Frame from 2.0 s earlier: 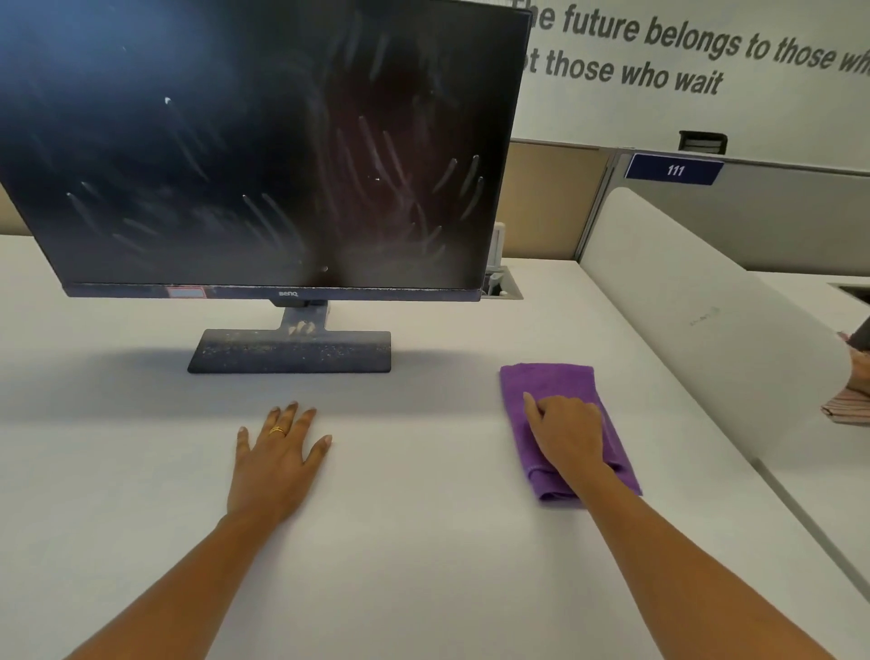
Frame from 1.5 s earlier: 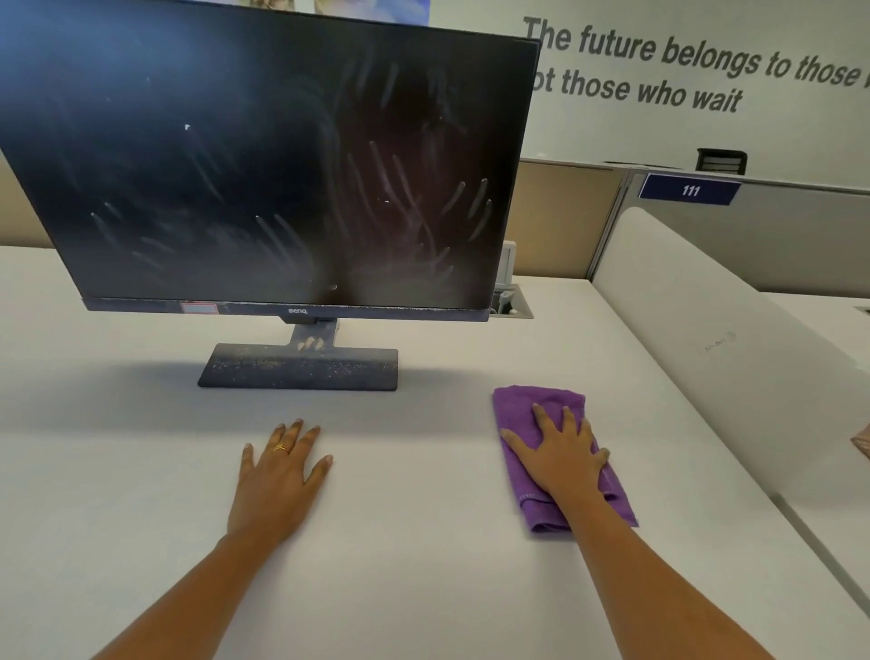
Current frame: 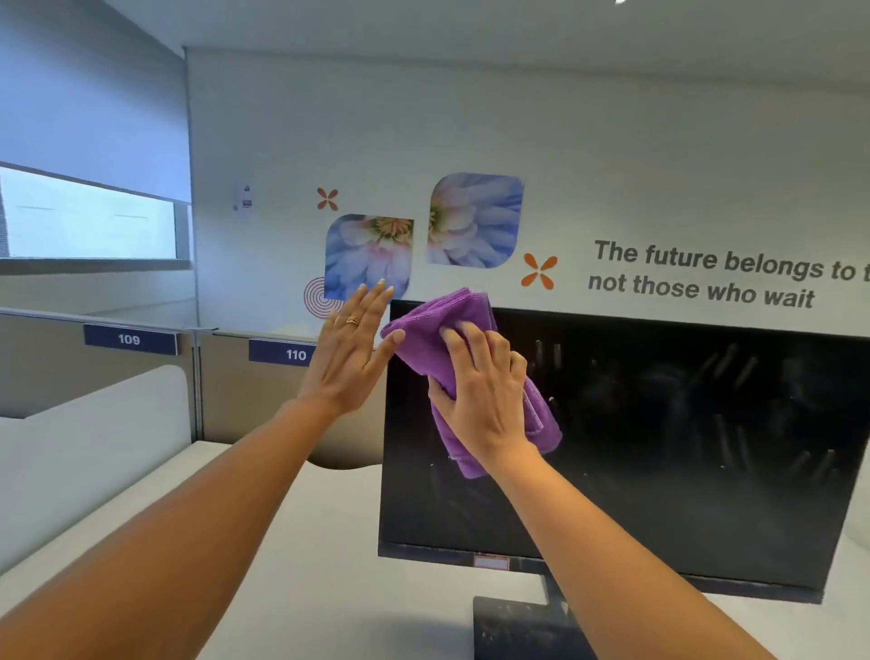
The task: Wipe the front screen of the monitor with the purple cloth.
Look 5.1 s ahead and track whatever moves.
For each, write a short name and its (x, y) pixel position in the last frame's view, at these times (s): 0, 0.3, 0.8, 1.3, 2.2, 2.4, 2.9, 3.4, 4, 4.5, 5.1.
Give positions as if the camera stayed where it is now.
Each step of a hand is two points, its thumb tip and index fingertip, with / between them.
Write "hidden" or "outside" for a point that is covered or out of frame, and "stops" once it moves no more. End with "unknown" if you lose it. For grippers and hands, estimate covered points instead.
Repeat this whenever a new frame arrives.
purple cloth: (474, 381) (459, 385) (475, 406) (457, 394) (482, 420) (493, 397) (490, 398) (534, 388) (577, 434) (540, 398) (618, 411)
left hand: (401, 328)/(387, 281) (400, 321)/(397, 284) (389, 312)/(400, 283) (390, 320)/(395, 284) (398, 323)/(397, 284) (386, 321)/(394, 283) (386, 319)/(396, 285) (404, 336)/(392, 287) (445, 338)/(424, 282) (462, 356)/(426, 289) (471, 361)/(431, 290)
right hand: (432, 377)/(450, 333) (413, 368)/(432, 316) (430, 389)/(431, 341) (393, 379)/(397, 323) (427, 413)/(419, 362) (450, 372)/(448, 318) (437, 382)/(435, 332) (488, 349)/(506, 299) (531, 407)/(526, 360) (494, 364)/(503, 313) (578, 368)/(588, 321)

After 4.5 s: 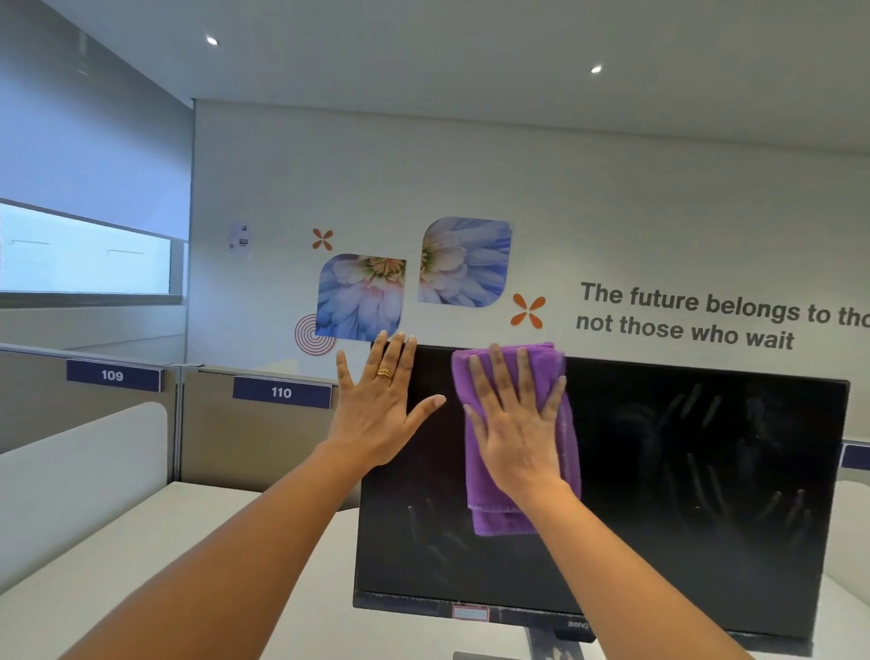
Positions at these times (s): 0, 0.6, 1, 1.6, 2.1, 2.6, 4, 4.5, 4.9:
purple cloth: (518, 438) (594, 452) (536, 446) (673, 467) (633, 465) (786, 480) (789, 494) (825, 475) (805, 508)
left hand: (439, 396)/(408, 331) (448, 401)/(412, 331) (450, 403)/(410, 333) (467, 394)/(417, 326) (547, 399)/(492, 330) (654, 409)/(570, 338) (670, 425)/(578, 346) stops
right hand: (473, 404)/(482, 354) (554, 409)/(563, 363) (491, 418)/(495, 365) (635, 419)/(645, 373) (580, 447)/(565, 397) (748, 429)/(754, 383) (719, 458)/(741, 402) (774, 424)/(796, 378) (769, 454)/(805, 419)

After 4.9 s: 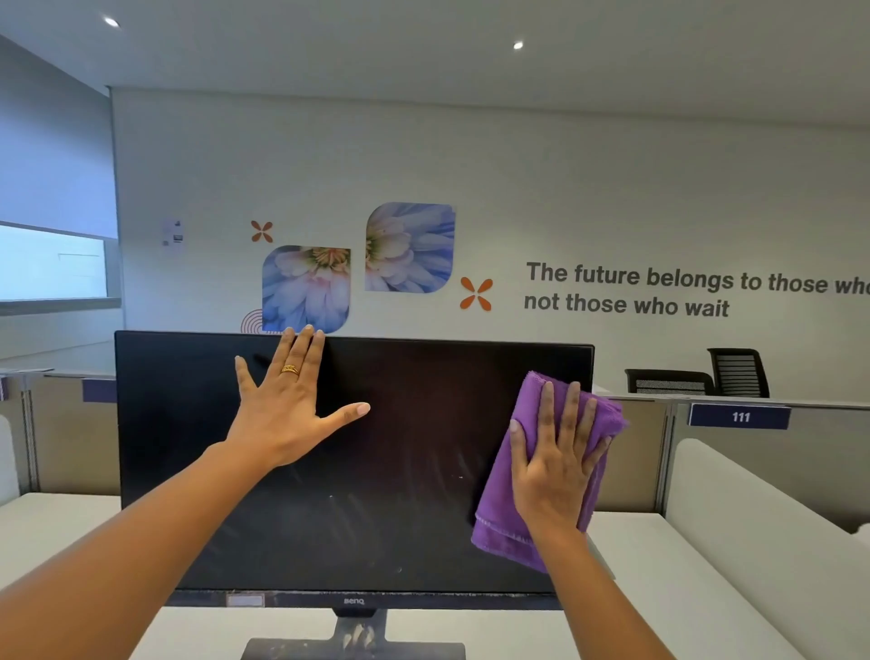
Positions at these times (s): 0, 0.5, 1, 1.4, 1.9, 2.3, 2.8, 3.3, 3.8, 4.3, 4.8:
purple cloth: (545, 469) (458, 487) (548, 468) (429, 458) (511, 484) (494, 476) (320, 459) (336, 481) (229, 469) (214, 467) (226, 529)
left hand: (365, 402)/(318, 324) (358, 402)/(316, 323) (363, 401)/(315, 325) (354, 406)/(315, 322) (341, 410)/(311, 324) (311, 408)/(299, 325) (183, 389)/(190, 321) (118, 386)/(134, 318) (81, 378)/(110, 316) (54, 374)/(111, 317) (82, 382)/(106, 321)
right hand: (520, 420)/(557, 383) (408, 471)/(406, 416) (516, 419)/(540, 376) (375, 437)/(381, 381) (478, 440)/(500, 394) (489, 420)/(522, 390) (285, 423)/(296, 371) (310, 444)/(309, 399) (179, 447)/(188, 399) (188, 439)/(174, 381) (188, 542)/(155, 482)

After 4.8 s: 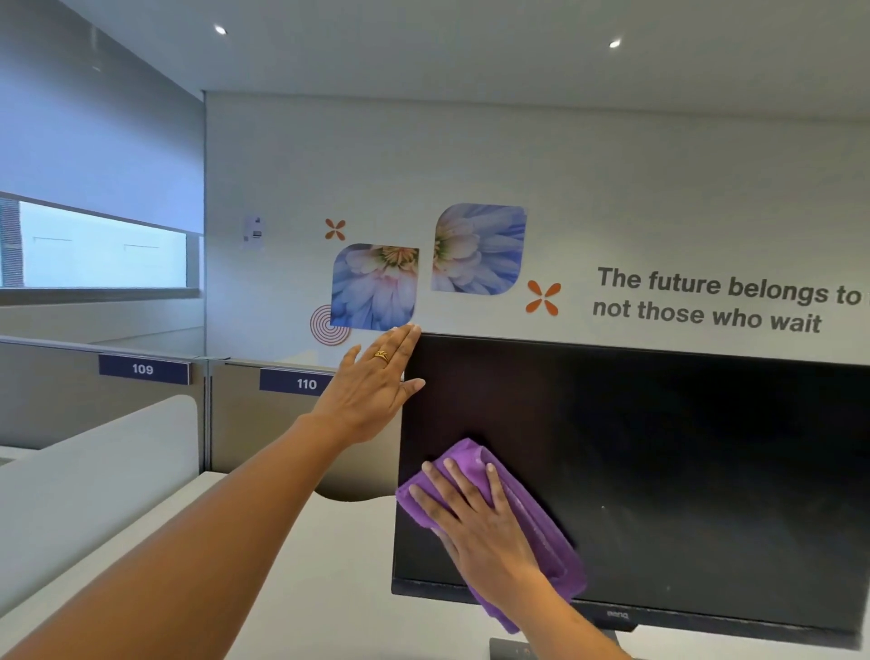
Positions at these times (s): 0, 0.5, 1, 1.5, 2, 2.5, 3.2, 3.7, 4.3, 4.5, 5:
purple cloth: (492, 529) (513, 483) (519, 530) (656, 517) (588, 491) (635, 536) (642, 515) (800, 532) (770, 548) (815, 560) outside
left hand: (419, 381)/(408, 322) (428, 379)/(410, 322) (442, 380)/(414, 320) (494, 388)/(468, 324) (494, 390)/(465, 326) (497, 392)/(465, 326) (541, 388)/(503, 323) (667, 401)/(635, 330) (682, 409)/(646, 337) (698, 418)/(640, 340) (700, 425)/(638, 340)
right hand: (447, 539)/(423, 478) (466, 457)/(459, 408) (475, 538)/(446, 482) (625, 469)/(641, 424) (553, 446)/(571, 397) (606, 529)/(563, 474) (608, 523)/(564, 463) (742, 511)/(739, 442) (711, 551)/(694, 480) (751, 543)/(735, 486) (824, 445)/(832, 393)

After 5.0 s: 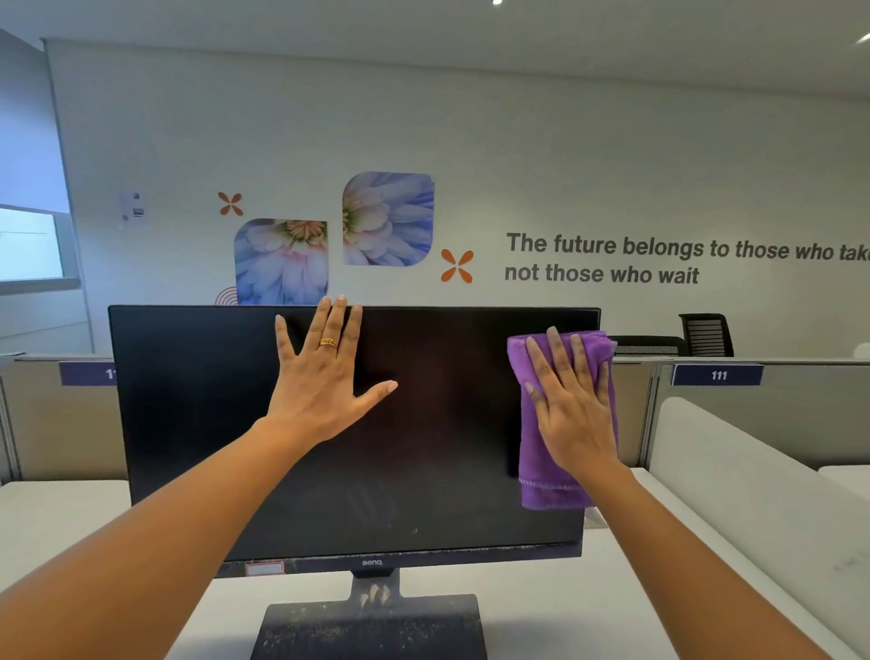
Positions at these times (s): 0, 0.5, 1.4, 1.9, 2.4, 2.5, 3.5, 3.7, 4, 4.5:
purple cloth: (564, 419) (577, 504) (558, 506) (506, 466) (514, 503) (536, 501) (406, 493) (439, 494) (439, 474) (294, 499)
left hand: (395, 376)/(354, 297) (404, 383)/(355, 300) (401, 383)/(353, 300) (392, 376)/(352, 299) (393, 377)/(352, 298) (394, 377)/(353, 298) (339, 372)/(319, 296) (290, 367)/(266, 294) (231, 362)/(204, 295) (159, 361)/(131, 289)
right hand: (534, 383)/(540, 335) (550, 467)/(560, 423) (524, 498)/(521, 437) (472, 437)/(473, 383) (488, 512)/(457, 445) (502, 499)/(489, 436) (379, 507)/(343, 444) (419, 518)/(388, 453) (414, 460)/(406, 410) (255, 498)/(260, 439)

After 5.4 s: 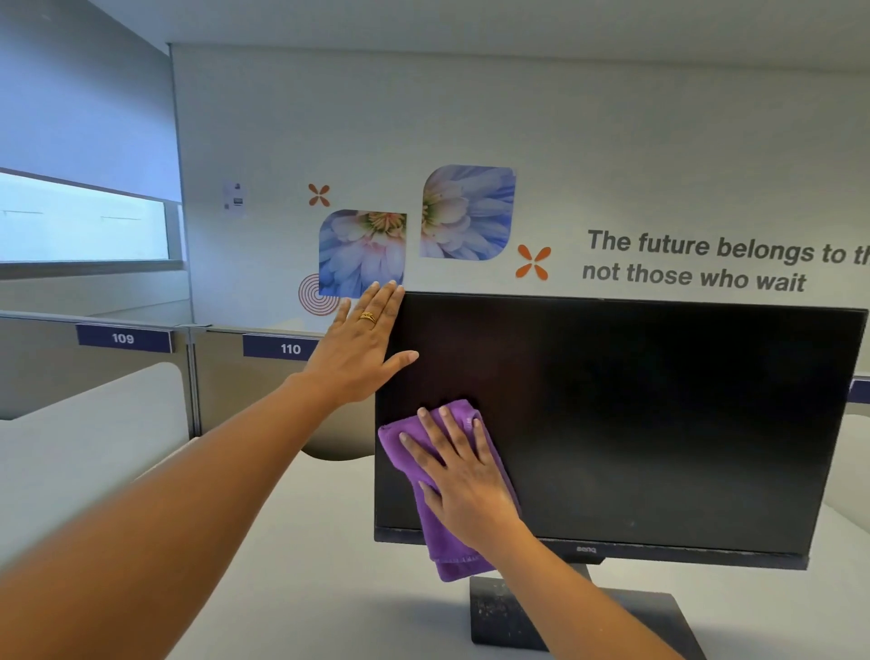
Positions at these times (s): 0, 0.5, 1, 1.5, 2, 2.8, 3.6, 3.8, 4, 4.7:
purple cloth: (451, 486) (450, 462) (461, 516) (470, 472) (506, 531) (524, 511) (687, 523) (639, 524) (641, 530) (777, 555)
left hand: (415, 343)/(397, 279) (411, 340)/(397, 282) (412, 339)/(398, 282) (413, 342)/(395, 282) (422, 344)/(398, 280) (426, 342)/(398, 279) (531, 349)/(504, 280) (568, 350)/(542, 281) (606, 352)/(576, 284) (619, 355)/(571, 285)
right hand: (423, 483)/(410, 428) (422, 459)/(399, 404) (430, 527)/(391, 480) (445, 481)/(421, 418) (490, 547)/(439, 488) (509, 532)/(458, 479) (675, 546)/(631, 456) (630, 545)/(564, 483) (628, 563)/(572, 503) (729, 553)/(750, 474)

